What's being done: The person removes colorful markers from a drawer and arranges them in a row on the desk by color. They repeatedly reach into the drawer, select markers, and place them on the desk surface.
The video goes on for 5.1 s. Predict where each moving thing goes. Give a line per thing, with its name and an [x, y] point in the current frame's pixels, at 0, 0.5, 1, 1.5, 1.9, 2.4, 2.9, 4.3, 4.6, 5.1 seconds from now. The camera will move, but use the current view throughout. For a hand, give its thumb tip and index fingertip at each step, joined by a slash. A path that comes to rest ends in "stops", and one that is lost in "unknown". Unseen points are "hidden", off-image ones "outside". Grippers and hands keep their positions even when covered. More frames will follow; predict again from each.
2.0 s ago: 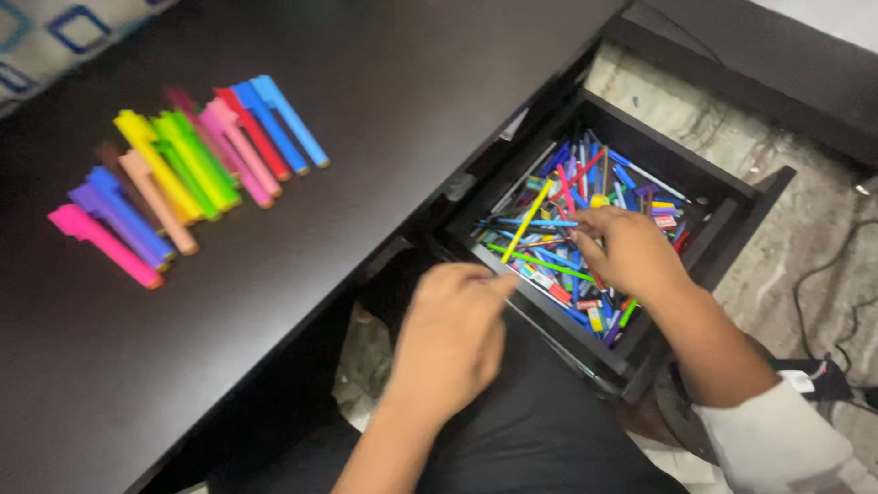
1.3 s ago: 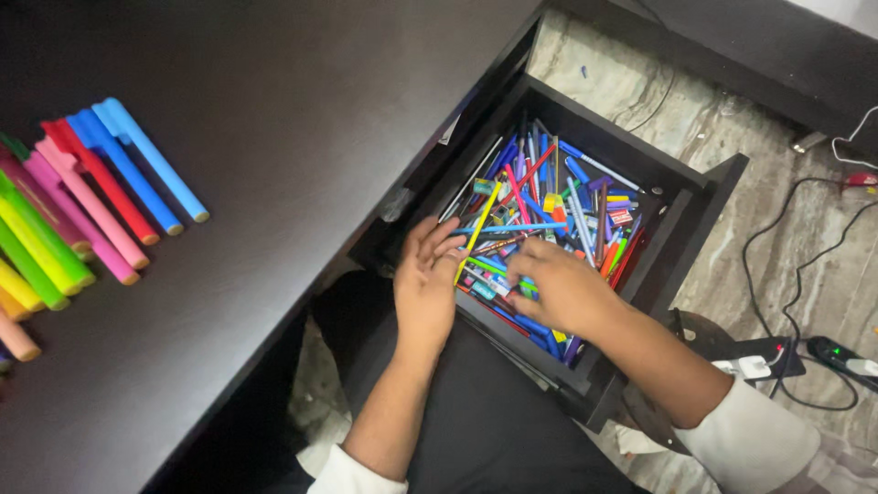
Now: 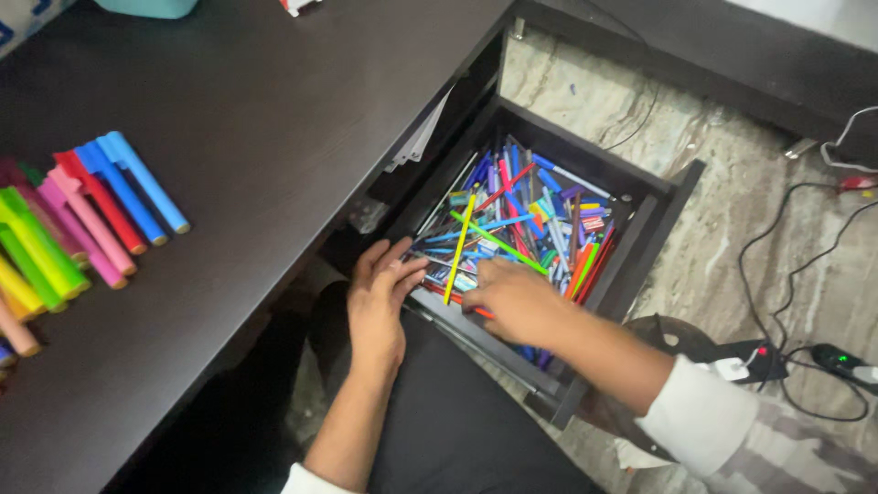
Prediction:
orange marker: [583, 269] [583, 269] [559, 296] [588, 276] [434, 305] [431, 298] [430, 307] [449, 310] [449, 311] [445, 319]
orange marker cap: [506, 295] [506, 295] [506, 295] [506, 295] [505, 289] [503, 280] [494, 262] [509, 246] [508, 249] [508, 258]
left hand: [391, 266]/[388, 240] [395, 265]/[395, 243] [386, 264]/[392, 245] [394, 269]/[412, 263] [450, 296]/[469, 304] [445, 301]/[463, 293] [448, 319]/[450, 295] [452, 321]/[450, 302] stops
right hand: [491, 329]/[470, 311] [567, 245]/[572, 232] [564, 294]/[578, 259] [594, 253]/[598, 227] [475, 308]/[479, 297] [507, 295]/[509, 273] [501, 273]/[489, 254] [502, 263]/[492, 246] [504, 266]/[493, 249] [497, 277]/[489, 261]

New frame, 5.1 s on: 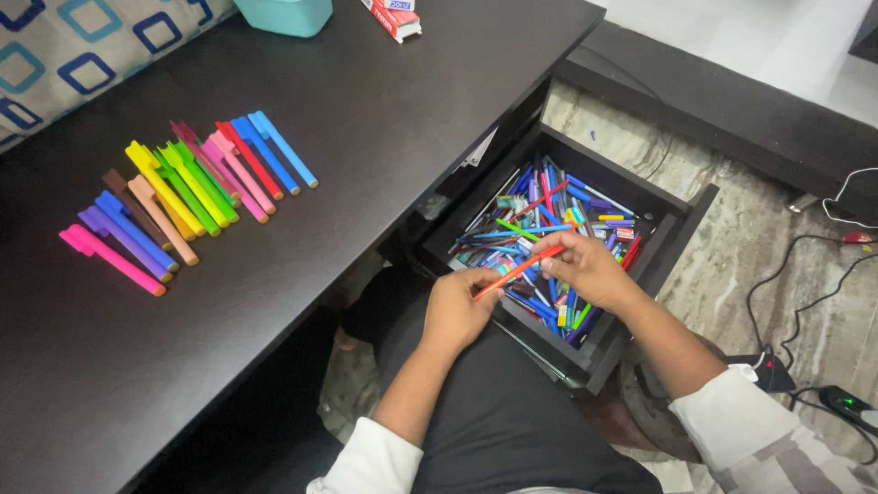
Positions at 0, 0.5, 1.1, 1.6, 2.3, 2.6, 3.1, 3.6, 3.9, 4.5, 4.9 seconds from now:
orange marker: [512, 276] [512, 287] [512, 276] [504, 267] [503, 271] [518, 268] [483, 253] [386, 278] [422, 287] [514, 308] [545, 303]
orange marker cap: [550, 251] [537, 279] [539, 265] [532, 251] [531, 247] [544, 238] [495, 198] [330, 249] [332, 268] [473, 264] [500, 263]
left hand: [501, 293]/[499, 279] [502, 299]/[503, 279] [493, 291]/[499, 266] [487, 286]/[492, 261] [490, 290]/[488, 270] [505, 300]/[500, 275] [475, 325]/[449, 282] [326, 261]/[326, 219] [322, 273]/[334, 247] [475, 265]/[467, 259] [488, 255]/[488, 252]
right hand: [542, 263]/[535, 250] [532, 303]/[512, 243] [527, 268]/[536, 208] [545, 254]/[541, 222] [524, 288]/[525, 263] [517, 281]/[513, 270] [488, 278]/[480, 257] [436, 301]/[413, 282] [440, 294]/[420, 281] [523, 329]/[518, 305] [569, 328]/[565, 301]

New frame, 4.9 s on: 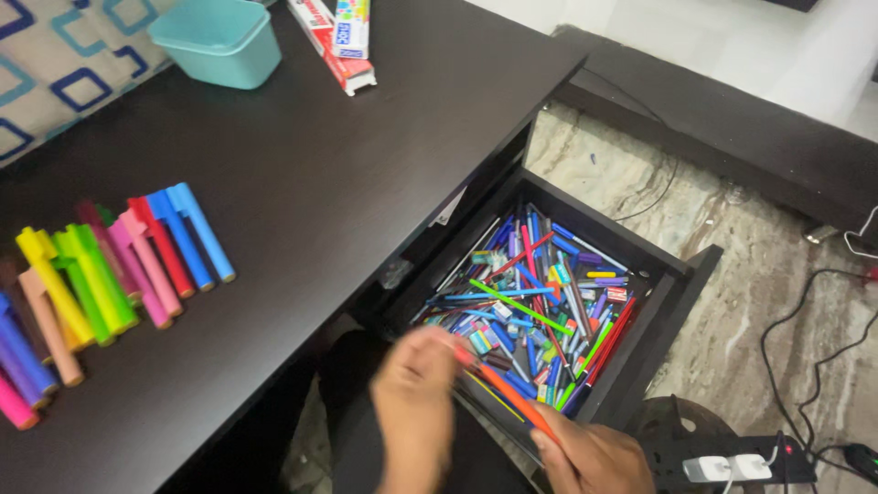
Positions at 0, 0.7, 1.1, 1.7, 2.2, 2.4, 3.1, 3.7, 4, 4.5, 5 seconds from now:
orange marker: [516, 399] [562, 245] [568, 249] [375, 241] outside outside outside [23, 332] [17, 329] outside [34, 324]
orange marker cap: [462, 354] [560, 281] [559, 289] [338, 309] [185, 300] [128, 297] outside outside outside outside outside
left hand: [449, 342]/[452, 334] [489, 324]/[482, 291] [468, 361]/[473, 335] outside outside/[14, 325] outside outside outside outside outside outside
right hand: [542, 433]/[540, 398] [565, 284]/[561, 262] [565, 302]/[563, 276] [313, 347]/[328, 307] outside outside outside outside [7, 375]/outside outside outside

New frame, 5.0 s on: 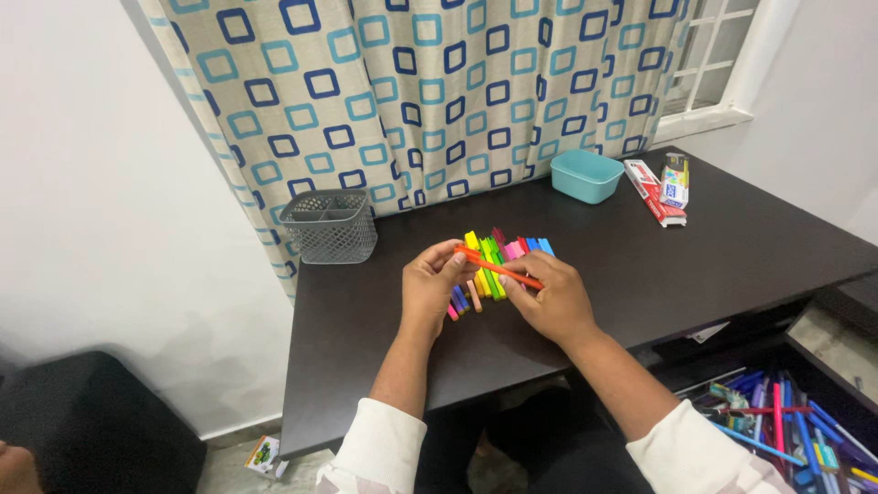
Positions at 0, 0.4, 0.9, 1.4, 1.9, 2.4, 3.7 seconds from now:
orange marker: [503, 270] [502, 282] [611, 255] [585, 264] [595, 265] stops
orange marker cap: [468, 252] [475, 257] [606, 236] [574, 248] [585, 244] stops
left hand: [461, 254]/[463, 242] [473, 259]/[471, 245] [489, 269]/[475, 240] [489, 269]/[482, 249] [561, 311]/[567, 290] [711, 466]/[731, 424] [701, 458]/[700, 422]
right hand: [502, 279]/[506, 268] [504, 288]/[511, 283] [606, 255]/[621, 243] [597, 276]/[615, 257] [734, 434]/[755, 389] outside outside

